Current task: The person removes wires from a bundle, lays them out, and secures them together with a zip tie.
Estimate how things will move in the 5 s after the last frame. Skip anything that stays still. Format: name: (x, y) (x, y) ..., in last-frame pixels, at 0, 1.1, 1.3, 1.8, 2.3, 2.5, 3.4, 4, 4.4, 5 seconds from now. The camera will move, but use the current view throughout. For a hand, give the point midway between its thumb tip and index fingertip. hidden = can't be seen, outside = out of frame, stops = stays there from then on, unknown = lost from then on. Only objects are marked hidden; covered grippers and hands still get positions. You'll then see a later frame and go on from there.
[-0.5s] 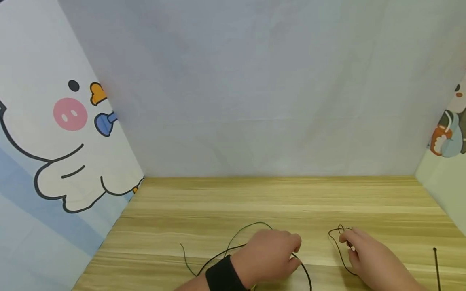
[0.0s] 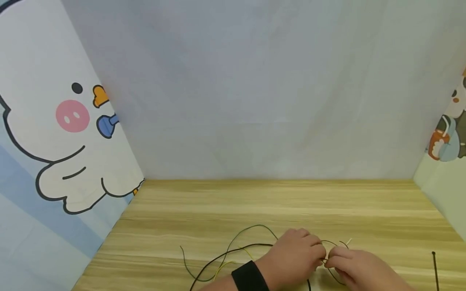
thin dark brown wire: (326, 265) (301, 262) (292, 260) (276, 257) (262, 257) (257, 256) (249, 244) (253, 252) (243, 229) (243, 229)
thin white wire: (347, 242) (347, 242) (347, 242) (347, 242) (347, 242) (347, 242) (347, 242) (347, 242) (347, 242) (357, 259)
left hand: (314, 252) (253, 264) (241, 262) (217, 256) (198, 255) (193, 255) (167, 244) (172, 257) (177, 257) (180, 254)
right hand: (320, 258) (315, 261) (312, 260) (320, 259) (322, 259) (322, 258) (335, 254) (337, 267) (340, 259) (369, 248)

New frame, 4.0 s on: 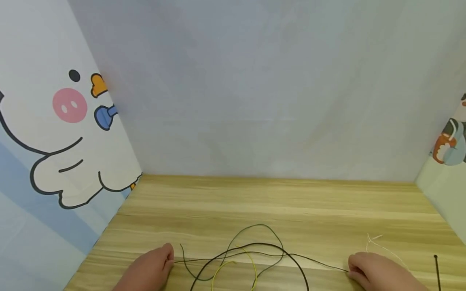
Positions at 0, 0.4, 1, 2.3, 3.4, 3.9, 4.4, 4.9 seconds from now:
thin dark brown wire: (258, 253) (248, 227) stops
thin white wire: (393, 254) (393, 254) (380, 266) (322, 250) (296, 262) (274, 252) (259, 245) (245, 234)
left hand: (172, 255) (176, 255) (179, 252) (296, 254) (250, 255) (213, 245) (196, 244) (193, 242)
right hand: (341, 269) (345, 260) (374, 250) (319, 252) (323, 266) (320, 260) (309, 252) (293, 249)

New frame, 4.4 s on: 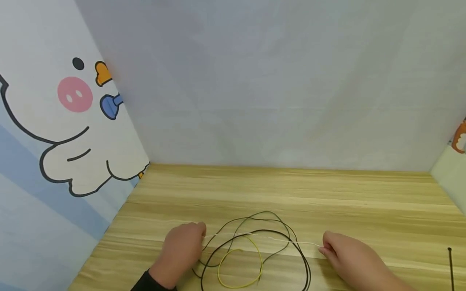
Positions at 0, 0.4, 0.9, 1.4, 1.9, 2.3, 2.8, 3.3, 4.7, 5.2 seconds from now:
yellow wire: (241, 287) (241, 287) (241, 287) (241, 287) (243, 281) (252, 250) (260, 231) (259, 243) stops
thin white wire: (266, 237) (252, 226) (255, 215) (261, 216) stops
left hand: (203, 234) (200, 232) (209, 240) (214, 240) (231, 272) (238, 244) (229, 226) (229, 235) (225, 253) (227, 254)
right hand: (316, 244) (300, 241) (297, 249) (274, 258) (258, 281) (266, 246) (288, 238) (295, 247) unknown

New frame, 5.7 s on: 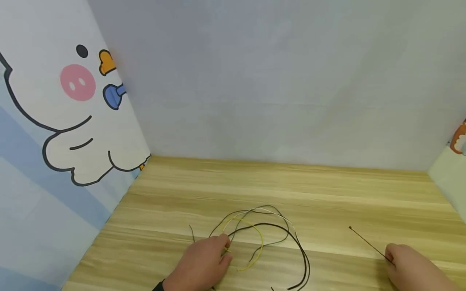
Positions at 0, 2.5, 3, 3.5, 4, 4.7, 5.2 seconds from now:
thick black wire: (264, 224) (264, 224) (264, 224) (262, 220) (258, 229) (237, 237) (237, 237)
green wire: (252, 209) (252, 209) (252, 209) (250, 208) (242, 221) (240, 228) (240, 228)
yellow wire: (260, 234) (260, 234) (260, 234) (272, 231) (278, 241) stops
thin dark brown wire: (257, 212) (257, 212) (257, 212) (255, 211) (238, 217) stops
thin white wire: (262, 209) (262, 209) (262, 209) (260, 207) (251, 215) (248, 211) (248, 211)
black zip tie: (373, 247) (256, 254) (261, 229) (260, 227) (259, 230) (275, 245) (286, 246)
right hand: (366, 256) (255, 247) (269, 217) (271, 220) (275, 234) (279, 222) (290, 227)

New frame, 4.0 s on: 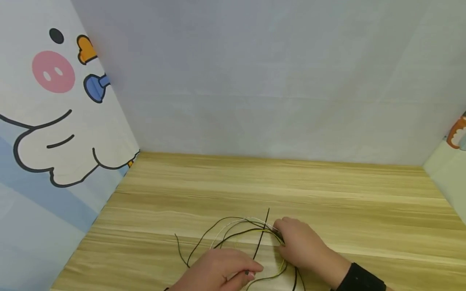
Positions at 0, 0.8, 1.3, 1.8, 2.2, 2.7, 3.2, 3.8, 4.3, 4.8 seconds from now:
thick black wire: (255, 230) (233, 239) stops
green wire: (239, 222) (236, 231) stops
yellow wire: (276, 241) (276, 240) (276, 240) (276, 240) (276, 240) (276, 240) (276, 240) (267, 260) (259, 277) (260, 277)
black zip tie: (260, 240) (274, 250) (286, 251) (284, 244) (283, 229) stops
left hand: (254, 265) (263, 290) (271, 288) (278, 265) (281, 238) (281, 233) (281, 234) (281, 219) (285, 221) unknown
right hand: (272, 233) (275, 220) (287, 226) (272, 213) (271, 214) (269, 217) (270, 218) (275, 221) (278, 223) (279, 224)

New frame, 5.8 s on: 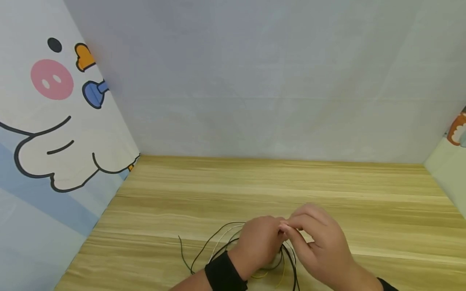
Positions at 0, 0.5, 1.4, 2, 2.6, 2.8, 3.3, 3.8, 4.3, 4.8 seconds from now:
thick black wire: (231, 242) (231, 242) (229, 242) (229, 241) (228, 241) (228, 241) (268, 235) (253, 233) stops
green wire: (235, 234) (235, 233) (232, 232) (231, 233) (231, 231) (231, 231) (268, 235) (255, 234) (262, 279) (254, 286)
yellow wire: (260, 276) (259, 276) (258, 276) (257, 277) (256, 281) (256, 280) (255, 278) (243, 270) (246, 275) (244, 275)
thin dark brown wire: (233, 222) (233, 223) (230, 223) (230, 223) (228, 223) (228, 223) (268, 234) (253, 231) stops
thin white wire: (234, 227) (231, 229) (227, 230) (226, 230) (219, 232) (218, 232) hidden hidden hidden hidden
black zip tie: (281, 232) (284, 228) (276, 242) (280, 245) (274, 271) (271, 267) (271, 262) (253, 263) (254, 266) (256, 271)
left hand: (280, 232) (277, 231) (272, 232) (272, 231) (269, 228) (268, 230) (253, 228) (242, 229) (243, 233) (237, 233)
right hand: (275, 223) (270, 227) (268, 231) (274, 245) (269, 239) (270, 240) (282, 244) (257, 235) (243, 233) (238, 241)

